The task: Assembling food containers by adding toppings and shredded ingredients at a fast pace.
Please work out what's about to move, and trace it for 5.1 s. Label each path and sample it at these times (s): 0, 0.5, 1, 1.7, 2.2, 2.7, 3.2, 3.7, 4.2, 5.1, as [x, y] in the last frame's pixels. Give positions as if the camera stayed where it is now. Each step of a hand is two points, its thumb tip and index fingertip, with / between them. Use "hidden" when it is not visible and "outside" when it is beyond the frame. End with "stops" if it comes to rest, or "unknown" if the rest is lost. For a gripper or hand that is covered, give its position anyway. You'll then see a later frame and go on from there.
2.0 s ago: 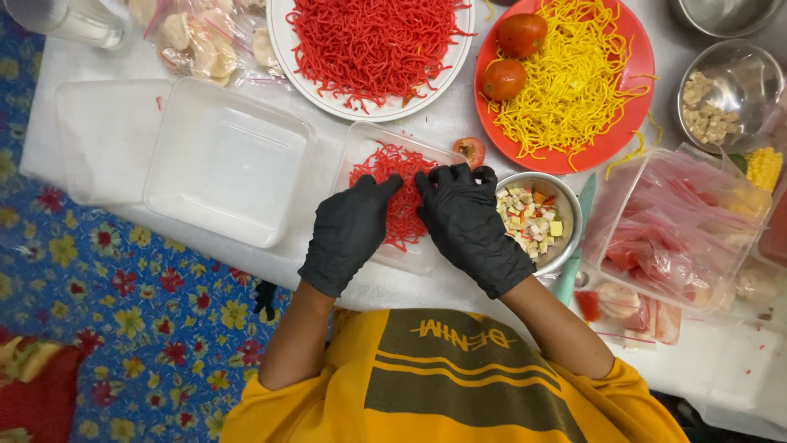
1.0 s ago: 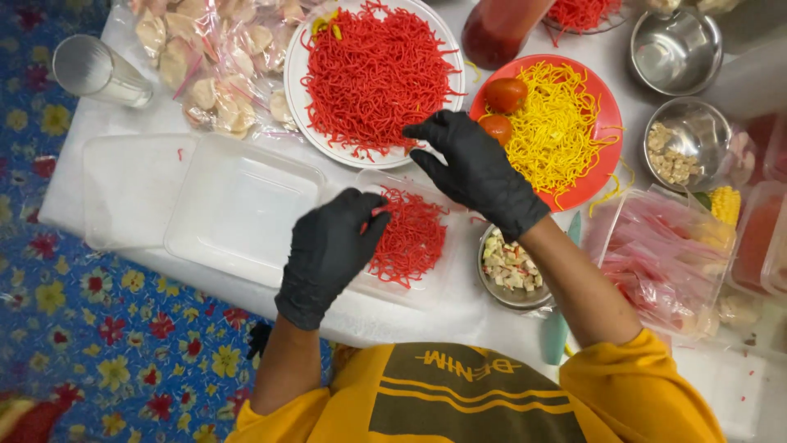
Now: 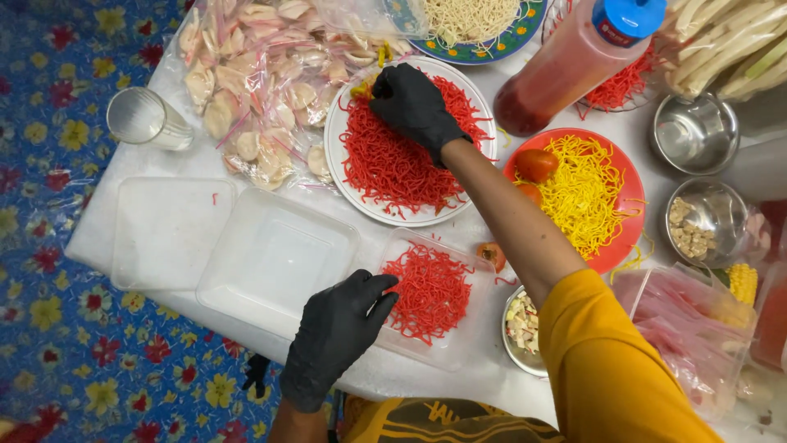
long yellow pepper strip: [371, 91] [416, 121] [494, 187] [528, 220] [528, 225] [515, 234] [526, 277] [639, 336] [757, 419] [550, 309]
short yellow pepper piece: [359, 90] [359, 90] [379, 78] [375, 79] [378, 79] [418, 115] [490, 225] [603, 335] [593, 330] [546, 307]
left hand: [393, 295]/[397, 278] [354, 226]/[354, 215] [367, 88]/[364, 89] [373, 86]/[362, 73] [385, 90]/[368, 78] [415, 117]/[410, 122] [482, 239]/[488, 217] [590, 344]/[597, 325] [578, 340]/[586, 319] [546, 317]/[545, 296]
right hand: [375, 104]/[378, 92] [427, 130]/[427, 112] [506, 197]/[510, 178] [544, 232]/[543, 217] [543, 239]/[541, 221] [531, 245]/[533, 228] [540, 289]/[544, 270] [655, 359]/[671, 337] outside [555, 328]/[565, 308]

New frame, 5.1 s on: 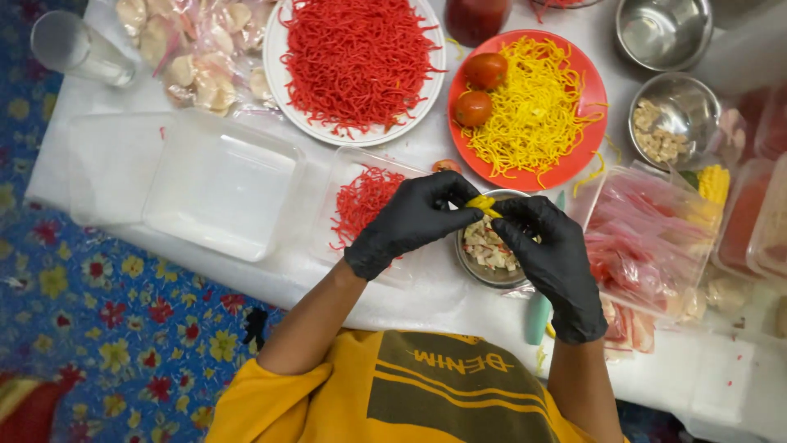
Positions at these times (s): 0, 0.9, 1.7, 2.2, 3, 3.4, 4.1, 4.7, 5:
long yellow pepper strip: [488, 210] [472, 163] [457, 194] stops
short yellow pepper piece: [477, 203] [483, 172] hidden hidden hidden hidden hidden hidden hidden
pinch of red noodles: hidden hidden hidden hidden hidden hidden hidden [375, 1] outside
left hand: [480, 214]/[478, 193] [477, 172]/[474, 158] [453, 168]/[453, 163] [344, 182]/[331, 155] [374, 220]/[365, 219] [368, 210]/[363, 204] [356, 209]/[356, 202] stops
right hand: [489, 225]/[500, 204] [564, 234]/[575, 214] [555, 236]/[569, 216] [503, 228]/[515, 205] [410, 233]/[405, 216] [399, 215]/[393, 196] [383, 15]/outside [377, 8]/outside outside

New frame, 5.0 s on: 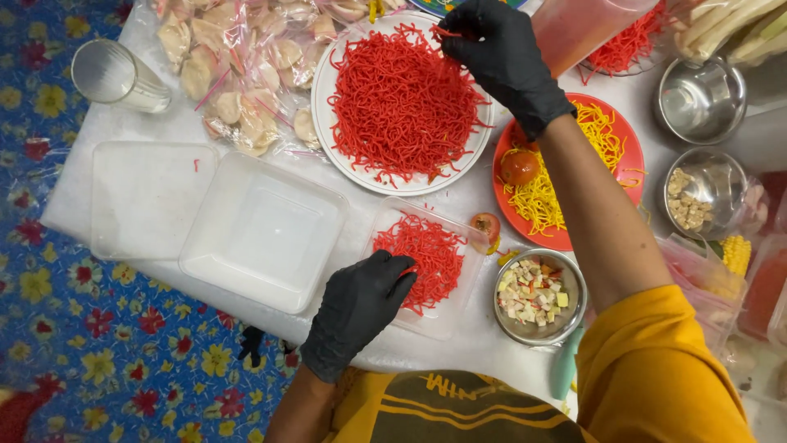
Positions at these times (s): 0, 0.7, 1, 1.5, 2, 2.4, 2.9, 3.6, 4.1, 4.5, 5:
pinch of red noodles: [445, 33] [426, 238] [414, 241] hidden hidden hidden hidden hidden hidden hidden hidden
left hand: [410, 275]/[412, 265] [398, 280]/[394, 272] [398, 280]/[395, 273] [428, 260]/[419, 239] [410, 253]/[410, 243] [409, 259]/[408, 240] [410, 256]/[412, 243] [408, 264]/[417, 243] [405, 265]/[401, 240] [403, 264]/[412, 233] [406, 262]/[410, 236]
right hand: [444, 44]/[448, 25] [419, 248]/[420, 225] [417, 246]/[414, 232] [435, 250]/[434, 232] [449, 265]/[441, 247] [428, 250]/[423, 232] [466, 258]/[457, 236] [451, 267]/[456, 253] [442, 264]/[452, 247] [443, 266]/[451, 252] [453, 269]/[447, 256]

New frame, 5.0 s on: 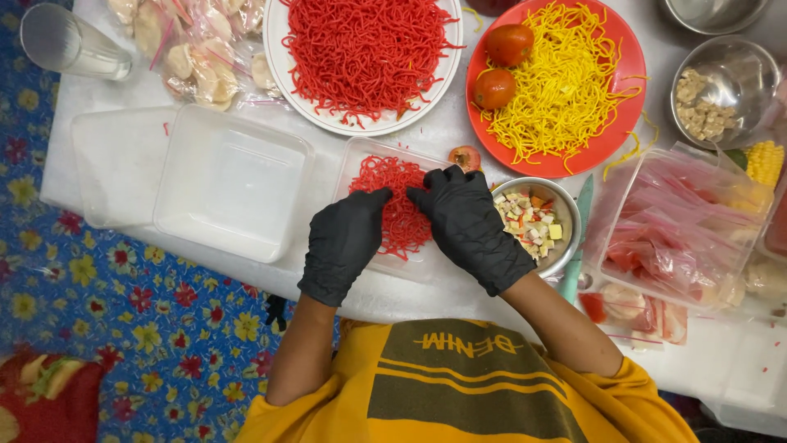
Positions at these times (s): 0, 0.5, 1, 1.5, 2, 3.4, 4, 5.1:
left hand: [369, 203]/[367, 175] [370, 216]/[367, 196] [377, 221]/[370, 198] [354, 218]/[348, 207] [372, 228]/[381, 196] [373, 218]/[375, 196] [369, 224]/[370, 193] [382, 216]/[387, 198]
right hand: [418, 206]/[412, 194] [427, 220]/[415, 211] [424, 232]/[406, 218] [421, 252]/[407, 240] [429, 239]/[419, 227] [469, 254]/[462, 238] [469, 248]/[461, 230] [597, 239]/[599, 220]

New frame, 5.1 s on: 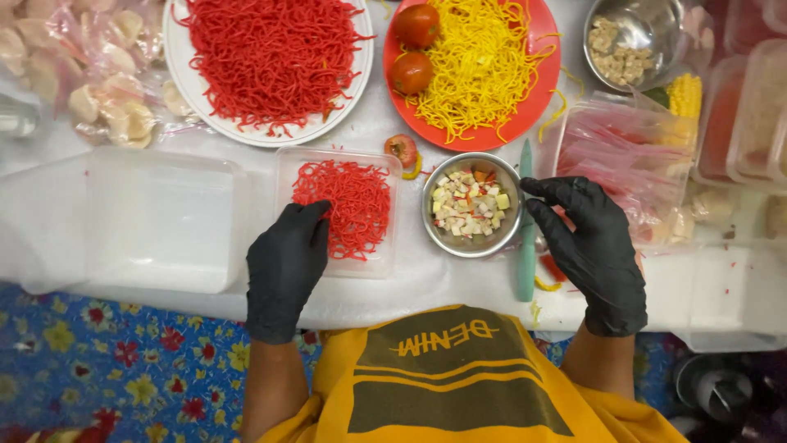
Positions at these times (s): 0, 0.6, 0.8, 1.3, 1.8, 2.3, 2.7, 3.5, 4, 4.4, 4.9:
white diced food piece: hidden hidden [440, 212] [379, 212] [336, 200] [344, 202] stops
left hand: [323, 221]/[326, 203] [329, 223]/[326, 207] [323, 224]/[320, 209] [298, 210]/[299, 195] [300, 220]/[298, 207] [334, 200]/[331, 188] [335, 203]/[332, 191] [358, 233]/[359, 214] [344, 233]/[346, 222] [420, 288]/[424, 276] [442, 276]/[446, 243]
right hand: [531, 204]/[529, 185] [451, 224]/[443, 206] [445, 222]/[441, 207] [380, 219]/[375, 201] [338, 205]/[331, 186] [505, 188]/[502, 166] [503, 213]/[495, 195] [438, 235]/[432, 208] [433, 248]/[428, 234] [464, 282]/[462, 265] [474, 281]/[475, 262]

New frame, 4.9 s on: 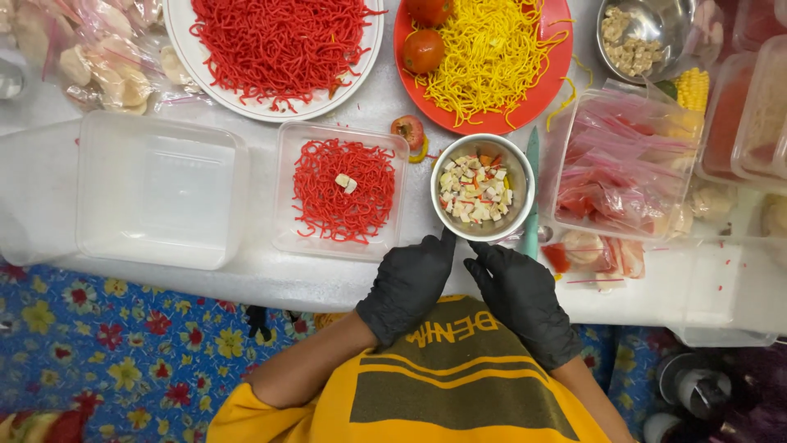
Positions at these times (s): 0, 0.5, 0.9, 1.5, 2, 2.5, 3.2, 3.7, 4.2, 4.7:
white diced food piece: hidden hidden [404, 233] [335, 192] [338, 186] [335, 189] [334, 184] [333, 185] stops
pale diced food piece: hidden hidden hidden hidden hidden hidden hidden hidden [480, 188] [346, 165]
left hand: [442, 258]/[448, 225] [459, 235]/[460, 209] [409, 244]/[407, 228] [334, 203]/[329, 188] [337, 192]/[334, 180] [336, 194]/[334, 179] [332, 192]/[331, 184] [328, 195]/[327, 186] [317, 193]/[317, 183] [290, 201]/[289, 194]
right hand: [473, 265]/[476, 246] [474, 264]/[474, 242] [471, 270]/[468, 247] [467, 224]/[463, 202] [453, 227]/[448, 207] [452, 230]/[445, 214] [510, 188]/[505, 174] [491, 177]/[503, 169] [475, 199]/[482, 179] [352, 176]/[351, 157]

